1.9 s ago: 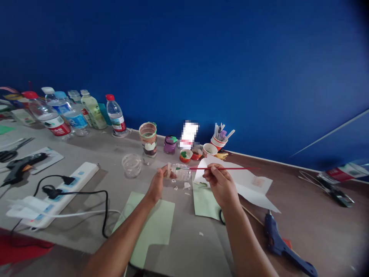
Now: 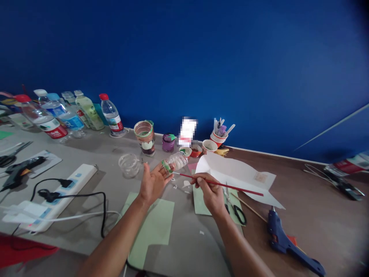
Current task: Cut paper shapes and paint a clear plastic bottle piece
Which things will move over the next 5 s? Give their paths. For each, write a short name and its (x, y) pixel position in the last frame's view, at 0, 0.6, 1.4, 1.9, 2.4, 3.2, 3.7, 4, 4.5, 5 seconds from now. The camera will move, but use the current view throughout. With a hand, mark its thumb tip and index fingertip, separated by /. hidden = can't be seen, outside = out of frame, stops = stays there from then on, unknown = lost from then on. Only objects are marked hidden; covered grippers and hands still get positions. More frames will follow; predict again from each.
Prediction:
left hand: (144, 160)/(168, 160) (147, 161)/(170, 160) (151, 168)/(173, 161) (159, 174)/(174, 163) (165, 180)/(174, 165) (165, 176)/(175, 168) (164, 174)/(174, 168) (158, 169)/(170, 166) (151, 166)/(174, 165) (151, 165)/(175, 165)
right hand: (197, 178)/(192, 178) (201, 177)/(196, 176) (203, 177)/(198, 175) (205, 176)/(199, 174) (204, 177)/(198, 176) (204, 177)/(197, 177) (202, 178)/(196, 179) stops

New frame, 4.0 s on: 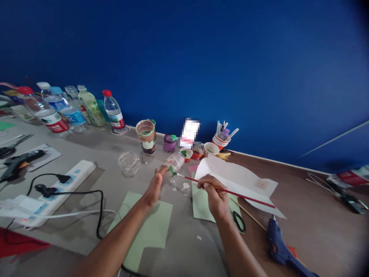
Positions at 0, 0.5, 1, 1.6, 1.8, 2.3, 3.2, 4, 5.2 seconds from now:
clear plastic bottle piece: (175, 162) (179, 163) (179, 166) (177, 166) (178, 167) (178, 168) (176, 166) (180, 170) (179, 174)
long red paintbrush: (225, 190) (225, 189) (223, 191) (231, 189) (228, 190) (231, 187) (224, 185) (227, 185) (228, 182)
left hand: (158, 169)/(170, 167) (151, 166)/(174, 166) (151, 165)/(176, 166) (171, 186)/(180, 169) (174, 188)/(181, 169) (177, 191)/(183, 174) (160, 176)/(178, 167) (170, 183)/(182, 171) (179, 194)/(182, 185)
right hand: (203, 183)/(197, 186) (205, 182)/(198, 183) (203, 183)/(196, 184) (210, 182)/(205, 184) (208, 183)/(203, 185) (210, 183)/(206, 184) (205, 181)/(200, 182) (208, 180)/(204, 181) (211, 179)/(207, 179)

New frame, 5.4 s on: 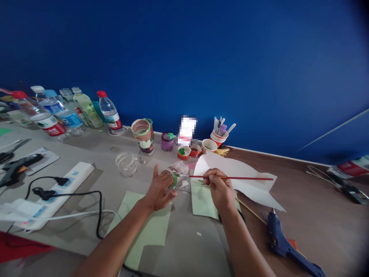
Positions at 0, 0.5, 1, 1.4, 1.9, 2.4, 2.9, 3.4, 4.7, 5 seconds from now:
clear plastic bottle piece: (178, 172) (177, 172) (178, 173) (180, 173) (178, 173) (178, 171) (178, 170) (178, 170) (185, 179) (187, 179)
long red paintbrush: (225, 178) (225, 178) (225, 176) (223, 177) (224, 179) (228, 179) (224, 179) (225, 177) hidden (220, 188)
left hand: (176, 192)/(181, 182) (177, 192)/(177, 188) (179, 196)/(182, 186) (180, 198)/(182, 187) (180, 194)/(179, 188) (178, 191)/(182, 178) (174, 189)/(183, 172) (167, 184)/(180, 171) (165, 195)/(186, 189) (169, 187)/(187, 194)

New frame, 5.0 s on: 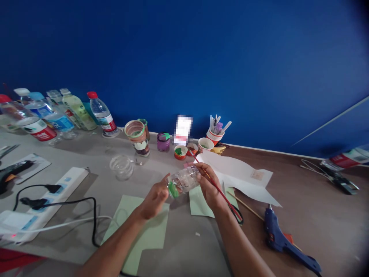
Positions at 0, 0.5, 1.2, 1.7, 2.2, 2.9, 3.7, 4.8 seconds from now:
clear plastic bottle piece: (184, 181) (185, 179) (181, 174) (181, 177) (183, 179) (181, 177) (182, 181) (173, 163)
long red paintbrush: (217, 188) (218, 186) (199, 199) (190, 197) (200, 194) (190, 196) (191, 194) (207, 195)
left hand: (166, 190)/(184, 195) (153, 174)/(184, 181) (152, 170)/(182, 172) (156, 174)/(187, 176) (156, 173)/(187, 175) (155, 173)/(186, 173) (156, 176)/(189, 176) (140, 167)/(170, 161)
right hand: (197, 175)/(196, 166) (199, 178)/(199, 166) (190, 183)/(183, 180) (184, 184)/(177, 176) (195, 181)/(191, 178) (186, 183)/(180, 180) (190, 181)/(186, 180) (197, 179)/(194, 172)

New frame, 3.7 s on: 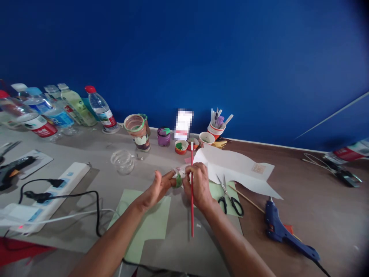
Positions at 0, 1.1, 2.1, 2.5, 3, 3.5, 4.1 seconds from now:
clear plastic bottle piece: (182, 175) (173, 157) (170, 157) (172, 160) stops
long red paintbrush: (192, 187) (208, 188) (203, 187) (216, 197) (224, 182) (222, 183) (229, 186)
left hand: (157, 169)/(189, 170) (141, 161)/(170, 155) (134, 158)/(167, 156) (138, 157)/(169, 158) stops
right hand: (190, 175)/(187, 173) (198, 172)/(194, 166) (194, 174)/(191, 164) (206, 181)/(189, 172) (208, 169)/(201, 168) (205, 172)/(201, 171) (202, 175)/(198, 178)

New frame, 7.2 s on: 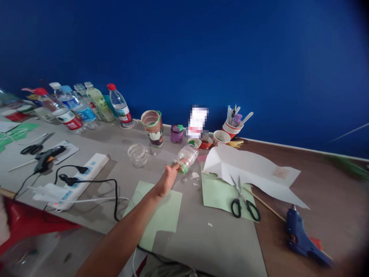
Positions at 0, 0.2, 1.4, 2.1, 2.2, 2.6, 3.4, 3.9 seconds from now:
left hand: (166, 164)/(189, 159) (166, 165)/(191, 160) (177, 174)/(193, 163) (186, 182)/(195, 162) (189, 185)/(195, 163) (193, 189)/(196, 165) (197, 192)/(196, 167) (199, 196)/(196, 168)

